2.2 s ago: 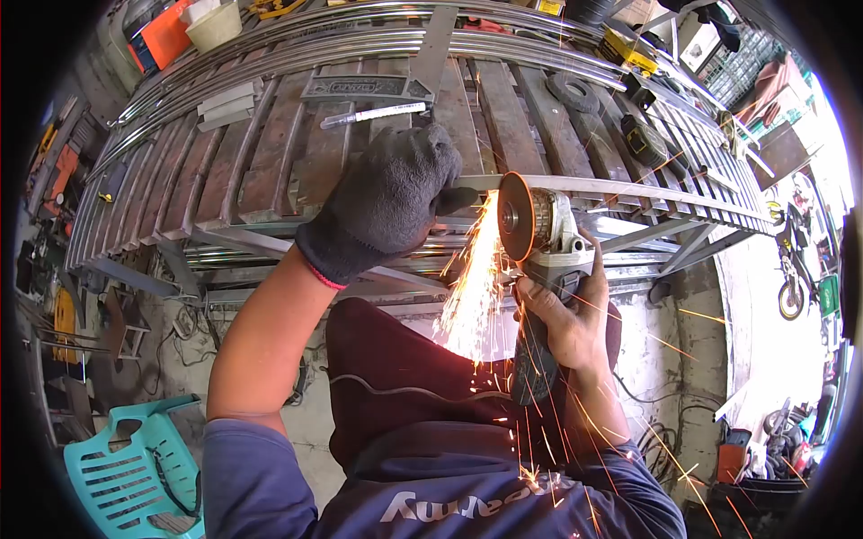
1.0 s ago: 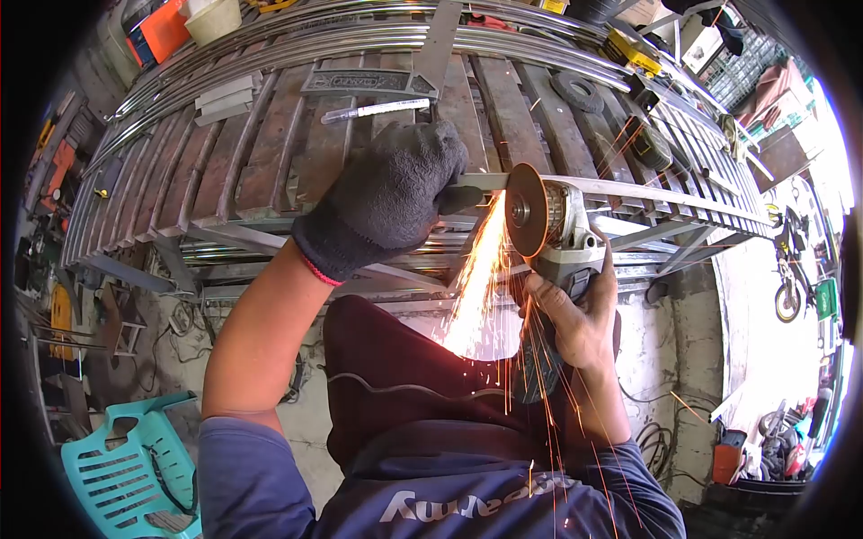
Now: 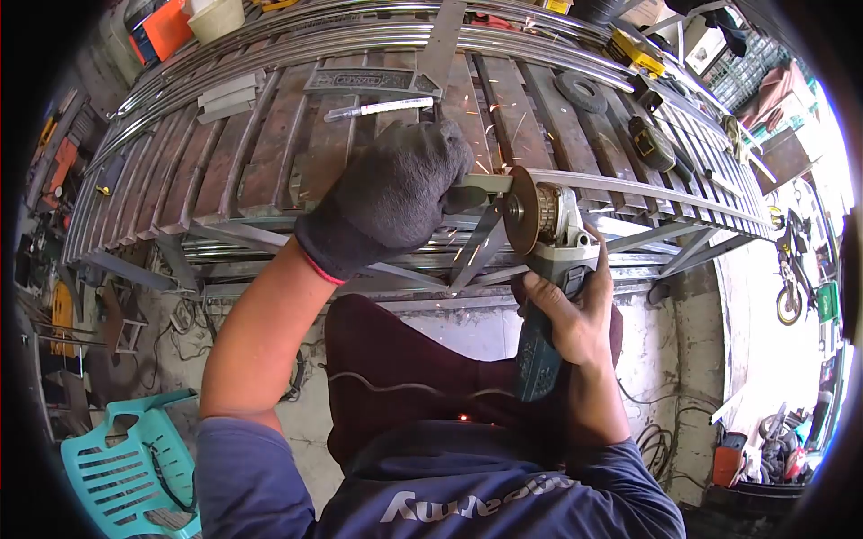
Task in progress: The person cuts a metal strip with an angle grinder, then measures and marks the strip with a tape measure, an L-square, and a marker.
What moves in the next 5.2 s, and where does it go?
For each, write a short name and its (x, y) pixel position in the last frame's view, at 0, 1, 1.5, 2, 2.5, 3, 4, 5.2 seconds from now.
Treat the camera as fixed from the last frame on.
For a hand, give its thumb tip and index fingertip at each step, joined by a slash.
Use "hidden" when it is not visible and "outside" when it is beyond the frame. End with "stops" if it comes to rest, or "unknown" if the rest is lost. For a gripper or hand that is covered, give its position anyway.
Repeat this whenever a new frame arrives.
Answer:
angle grinder: (557, 278) (547, 337) (526, 347) (524, 338) (574, 300) (599, 266) (142, 142) (138, 154)
short metal strip piece: (484, 182) (360, 248) (221, 88) (229, 88) stops
left hand: (458, 183)/(451, 164) (343, 257)/(395, 265) (201, 113)/(197, 106) (175, 115)/(173, 85) (403, 390)/(366, 333) (418, 396)/(383, 334) (148, 197)/(133, 186) (137, 185)/(122, 165)
right hand: (528, 275)/(564, 222) (580, 352)/(555, 281) (542, 358)/(527, 293) (531, 354)/(529, 284) (657, 282)/(550, 261) (658, 250)/(603, 220) (568, 505)/(572, 480) (508, 538)/(511, 521)

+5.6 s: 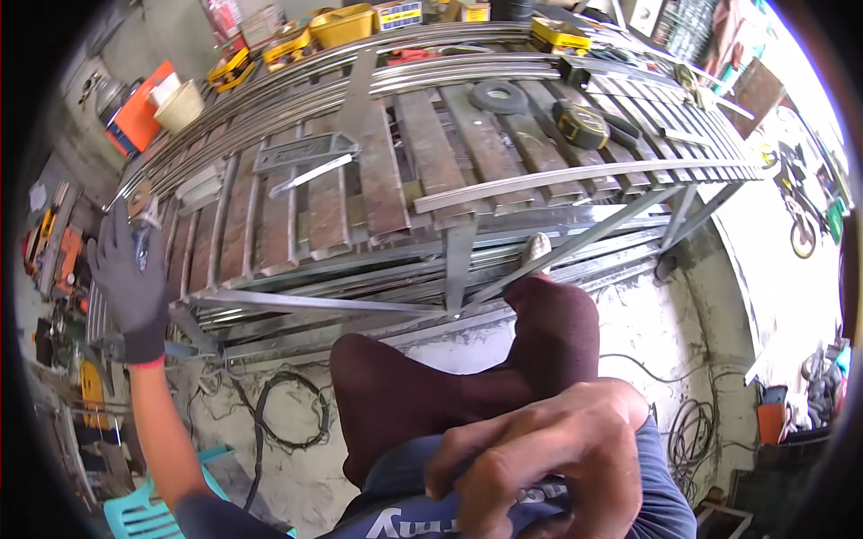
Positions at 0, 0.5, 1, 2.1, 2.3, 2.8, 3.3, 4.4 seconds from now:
white marker: (311, 174) (311, 174) (311, 174) (293, 183) (301, 189) (506, 162) (460, 251) (594, 242)
left hand: (147, 231)/(118, 199) (223, 203)/(207, 164) (221, 199)/(170, 162) (168, 222)/(189, 233) (176, 223)/(184, 224) (188, 216)/(196, 211) (365, 247)/(355, 182) (508, 276)/(512, 240)
right hand: outside outside (541, 293)/(549, 277) (332, 178)/(315, 178) (336, 183)/(329, 179) (516, 184)/(505, 156) (499, 265)/(489, 245) (617, 241)/(601, 219)

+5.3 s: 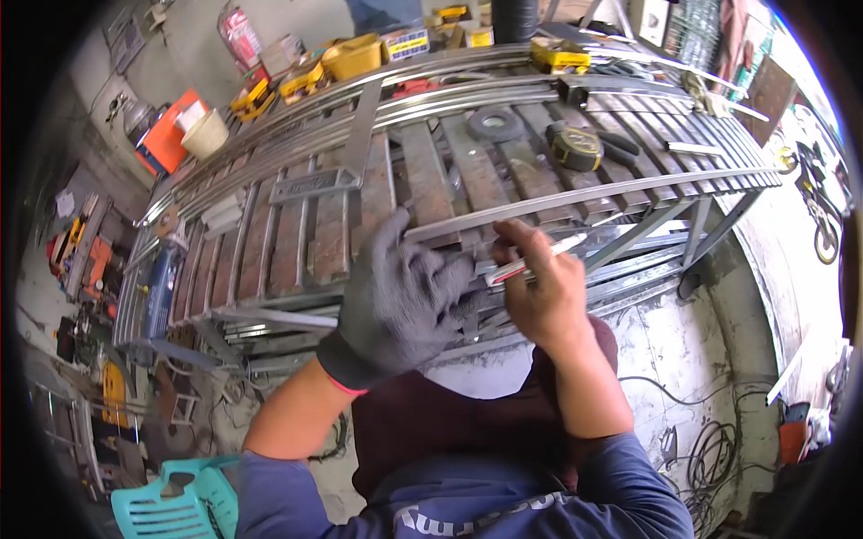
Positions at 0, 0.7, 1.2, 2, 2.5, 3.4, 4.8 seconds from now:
long metal strip: (600, 190) (572, 184) (557, 177) (586, 168) (569, 188) (551, 198) (551, 198)
white marker: (533, 260) (551, 220) (528, 226) (536, 180) (552, 201) (572, 131) (650, 200)
yellow and black tape measure: (574, 147) (574, 147) (574, 147) (574, 147) (574, 147) (587, 129) (640, 183)
left hand: (464, 292)/(469, 242) (403, 226)/(392, 230) (369, 216)/(359, 223) (368, 214)/(373, 201) (343, 199)/(352, 182) (354, 202)/(304, 144) (353, 193)/(343, 198)
right hand: (505, 259)/(499, 225) (530, 219)/(532, 207) (512, 226)/(504, 181) (511, 183)/(526, 174) (521, 191)/(541, 193) (545, 145)/(568, 109) (635, 203)/(638, 163)

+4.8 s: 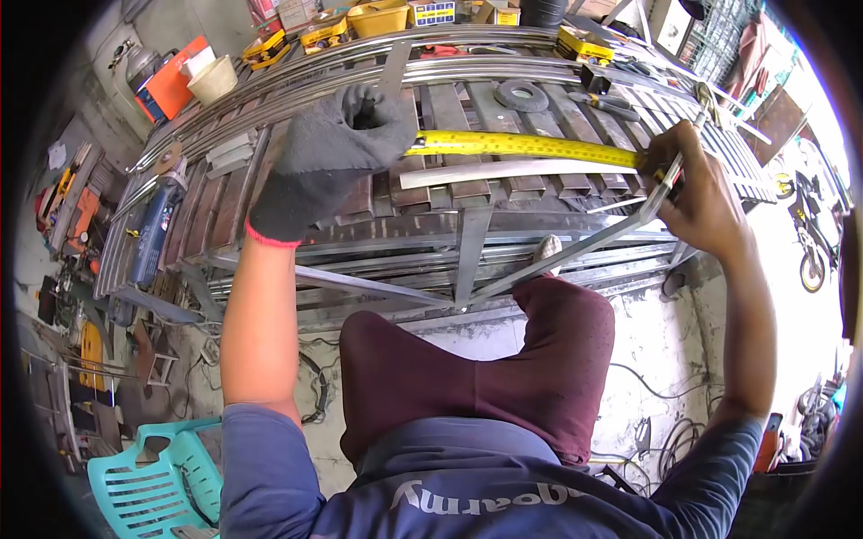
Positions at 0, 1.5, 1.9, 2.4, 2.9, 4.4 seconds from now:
white marker: (670, 179) (643, 169) (680, 183) (680, 186) (685, 201) (671, 157)
yellow and black tape measure: (661, 164) (629, 153) (671, 166) (671, 171) (678, 174) (660, 152)
left hand: (407, 124)/(394, 129) (410, 168)/(403, 173) (410, 165)/(403, 164) (405, 167)/(399, 167) (408, 167)/(403, 165) (399, 161)/(389, 163)
right hand: (656, 180)/(663, 146) (623, 150)/(635, 141) (662, 163)/(671, 154) (659, 174)/(671, 155) (664, 190)/(680, 174) (649, 156)/(653, 127)

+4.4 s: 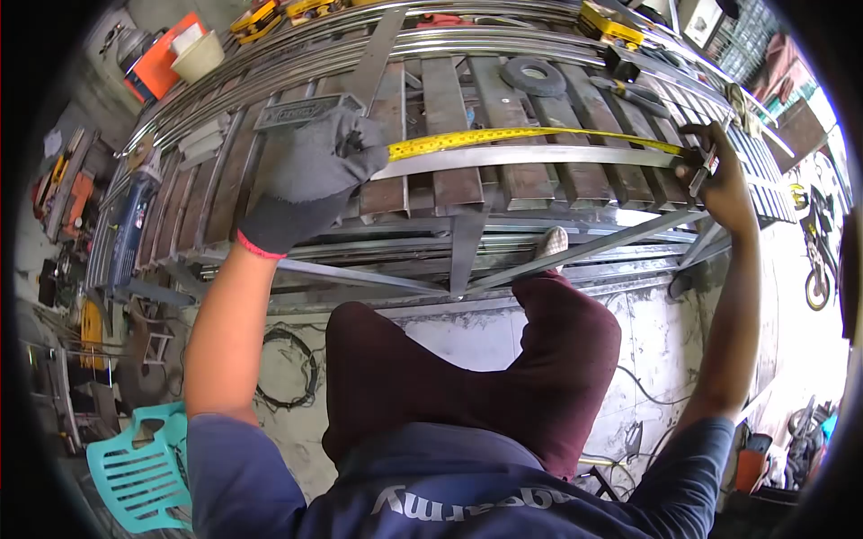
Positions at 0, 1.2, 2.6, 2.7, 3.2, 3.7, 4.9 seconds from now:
long metal strip: (587, 154) (587, 154) (587, 154) (587, 154) (587, 154) (587, 154) (569, 146)
white marker: (705, 168) (585, 153) (530, 227) (530, 227) (530, 225) (528, 225) (616, 183)
yellow and black tape measure: (693, 160) (704, 176) stops
left hand: (373, 155)/(361, 157) (383, 152)/(374, 152) (390, 153)/(379, 153) (391, 152)/(378, 154) (391, 151)/(378, 153) (391, 152)/(381, 152) (362, 119)/(371, 87)
right hand: (680, 164)/(688, 130) (542, 144)/(575, 135) (489, 187)/(506, 183) (488, 187)/(505, 182) (488, 184)/(502, 179) (488, 186)/(502, 177) (582, 142)/(589, 128)

